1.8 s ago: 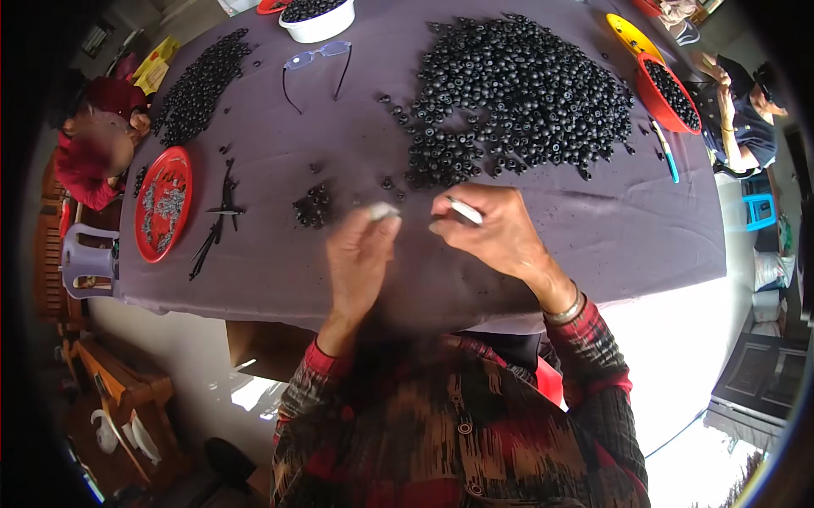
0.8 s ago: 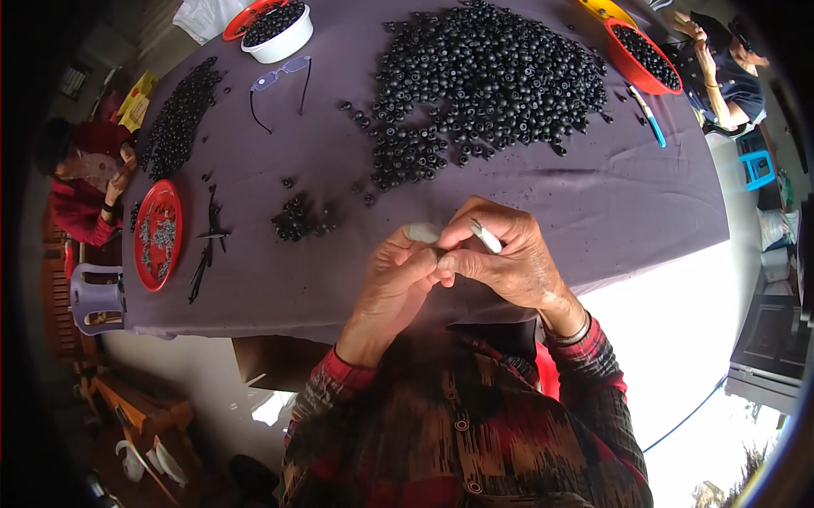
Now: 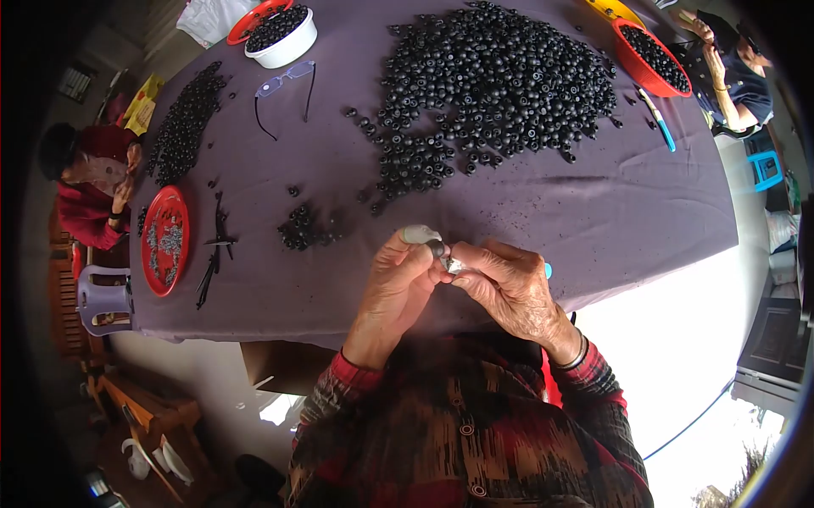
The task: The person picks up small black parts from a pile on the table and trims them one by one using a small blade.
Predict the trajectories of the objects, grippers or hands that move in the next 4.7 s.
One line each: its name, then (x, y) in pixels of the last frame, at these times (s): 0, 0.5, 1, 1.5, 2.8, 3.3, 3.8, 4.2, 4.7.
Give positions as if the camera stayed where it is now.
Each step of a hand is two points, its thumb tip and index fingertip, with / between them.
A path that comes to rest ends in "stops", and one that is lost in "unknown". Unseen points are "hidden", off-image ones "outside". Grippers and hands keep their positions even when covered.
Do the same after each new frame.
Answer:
small blade with blue and white handle: (473, 267) (476, 268) (476, 268) (488, 259) (479, 251) (493, 272) (504, 271) (507, 261) (483, 271)
small round black part: (436, 249) (441, 253) (444, 256) (449, 247) (426, 262) (449, 267) (456, 267) (455, 258) (431, 265)
left hand: (425, 248)/(428, 237) (430, 252)/(431, 240) (433, 254)/(432, 240) (444, 252)/(444, 235) (414, 260)/(422, 251) (441, 267)/(449, 256) (442, 268)/(450, 259) (444, 259)/(450, 250) (422, 263)/(426, 254)
right hand: (457, 279)/(454, 252) (461, 279)/(457, 255) (461, 278)/(459, 255) (466, 244)/(466, 233) (468, 267)/(466, 248) (456, 283)/(473, 266) (459, 282)/(481, 275) (461, 269)/(487, 263) (450, 278)/(476, 272)

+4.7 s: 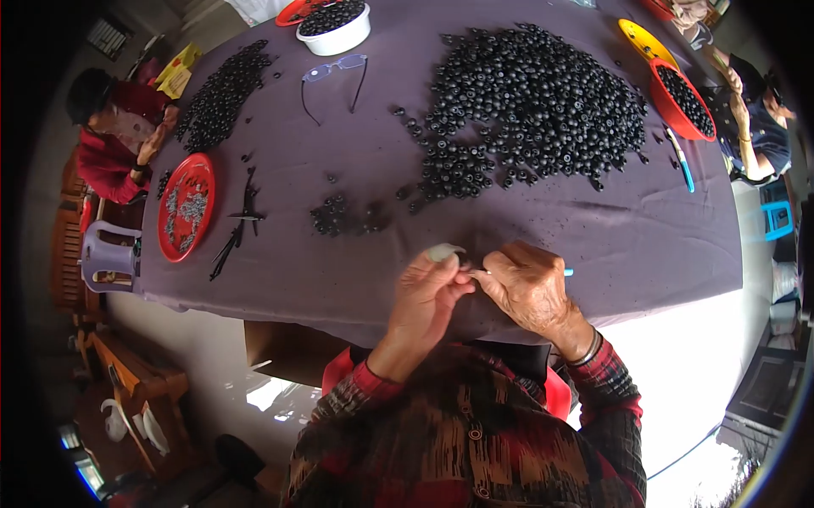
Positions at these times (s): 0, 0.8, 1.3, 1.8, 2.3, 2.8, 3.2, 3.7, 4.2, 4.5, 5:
small blade with blue and white handle: (506, 272) (440, 222) (495, 266) (546, 268) (556, 288) (564, 318) (585, 345) (628, 313) (619, 319) (636, 334) (639, 337)
small round black part: hidden hidden (461, 251) (472, 266) (509, 283) (532, 296) (564, 306) (580, 292) (592, 300) (614, 320) (621, 327)
left hand: (450, 257)/(454, 249) (363, 221)/(352, 216) (448, 251)/(466, 238) (458, 264)/(465, 254) (494, 283)/(506, 274) (520, 288)/(527, 283) (546, 303)/(552, 295) (571, 295)/(574, 285) (581, 302)/(592, 291) (602, 320)/(614, 309) (610, 325)/(622, 312)
right hand: (475, 275)/(499, 272) (408, 215)/(413, 206) (465, 270)/(466, 245) (508, 262)/(517, 254) (518, 284)/(521, 268) (543, 305)/(542, 291) (571, 323)/(575, 310) (621, 321)/(615, 294) (608, 330)/(611, 302) (622, 346)/(629, 317) (627, 349)/(630, 323)

